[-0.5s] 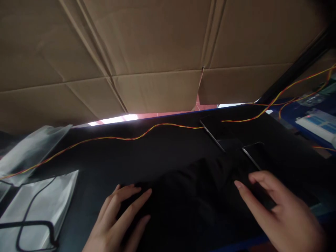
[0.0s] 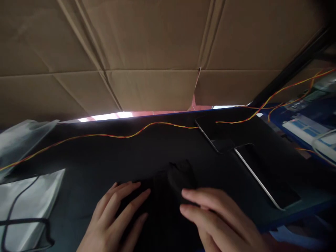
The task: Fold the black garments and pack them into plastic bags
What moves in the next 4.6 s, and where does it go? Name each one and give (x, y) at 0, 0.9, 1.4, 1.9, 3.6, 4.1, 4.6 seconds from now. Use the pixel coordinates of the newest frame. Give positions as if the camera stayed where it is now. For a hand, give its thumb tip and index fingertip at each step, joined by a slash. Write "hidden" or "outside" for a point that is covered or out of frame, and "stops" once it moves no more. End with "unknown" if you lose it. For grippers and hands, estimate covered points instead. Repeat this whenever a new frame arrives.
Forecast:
black garment: (163, 206) (169, 205) (177, 207) (168, 215) (161, 212) (169, 221) (169, 220)
frosted plastic zip bag: (27, 210) (27, 210) (27, 210) (27, 210) (122, 211) (112, 205) (128, 205)
left hand: (134, 212)/(147, 192) (127, 222)/(141, 194) (111, 232)/(130, 196) (152, 226)/(157, 190) unknown

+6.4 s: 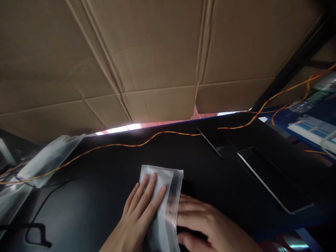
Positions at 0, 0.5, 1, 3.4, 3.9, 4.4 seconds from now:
black garment: (169, 213) (167, 212) (165, 211) (166, 216) (114, 198) (74, 208)
frosted plastic zip bag: (160, 210) (162, 208) (163, 209) (166, 216) (114, 198) (74, 208)
right hand: (175, 230)/(156, 213) (168, 216)/(153, 192) (189, 218)/(165, 197) (207, 193)/(205, 205) (206, 198)/(199, 181) (205, 196)/(196, 184)

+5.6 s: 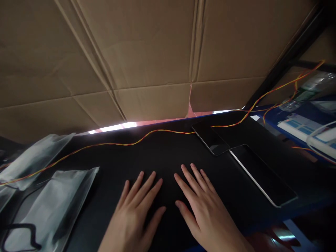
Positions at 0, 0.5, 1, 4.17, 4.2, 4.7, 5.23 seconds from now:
black garment: (57, 211) hidden hidden (162, 200) (163, 201) (169, 203) (170, 208)
frosted plastic zip bag: (57, 211) hidden hidden (44, 214) stops
right hand: (180, 200)/(174, 175) (179, 200)/(174, 175) (187, 193)/(178, 177) (172, 194)/(164, 192) (176, 193)/(169, 189) (208, 190)/(205, 177) (226, 191)/(219, 174)

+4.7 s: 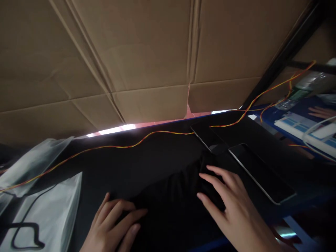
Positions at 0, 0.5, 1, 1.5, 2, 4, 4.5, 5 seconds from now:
black garment: (171, 204) (172, 210) (177, 199) (178, 198) (174, 200) (175, 208) (177, 203) (179, 204)
left hand: (130, 228)/(141, 209) (123, 220)/(129, 205) (136, 195)/(139, 183) outside/(141, 199) (147, 212)/(156, 185) (116, 201)/(127, 189) unknown
right hand: (209, 191)/(206, 177) (227, 192)/(220, 174) (219, 169)/(216, 159) (216, 206)/(207, 175) (193, 244)/(173, 198) (219, 164)/(213, 166) (207, 237)/(195, 223) (209, 238)/(194, 230)

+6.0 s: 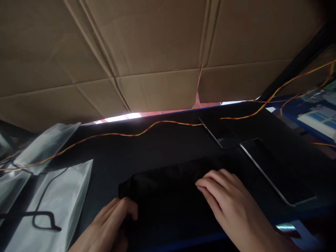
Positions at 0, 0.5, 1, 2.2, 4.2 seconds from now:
black garment: (176, 200) (176, 201) (172, 205) (188, 200) (157, 206)
right hand: (213, 185)/(198, 188) (207, 222)/(201, 224) (207, 191)/(193, 189) unknown

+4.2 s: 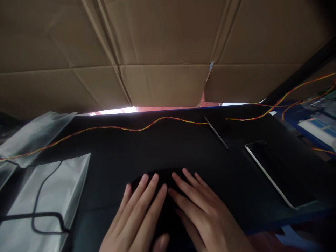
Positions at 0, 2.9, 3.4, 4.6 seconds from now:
black garment: (165, 206) (195, 222) (169, 216) (162, 203)
frosted plastic zip bag: (50, 203) (136, 197) (135, 197) (145, 196)
left hand: (153, 227)/(163, 194) (135, 186)/(131, 161) (150, 197)/(153, 174) (150, 246)/(151, 188)
right hand: (187, 205)/(168, 191) outside/(201, 213) (157, 246)/(150, 207) (153, 222)/(144, 195)

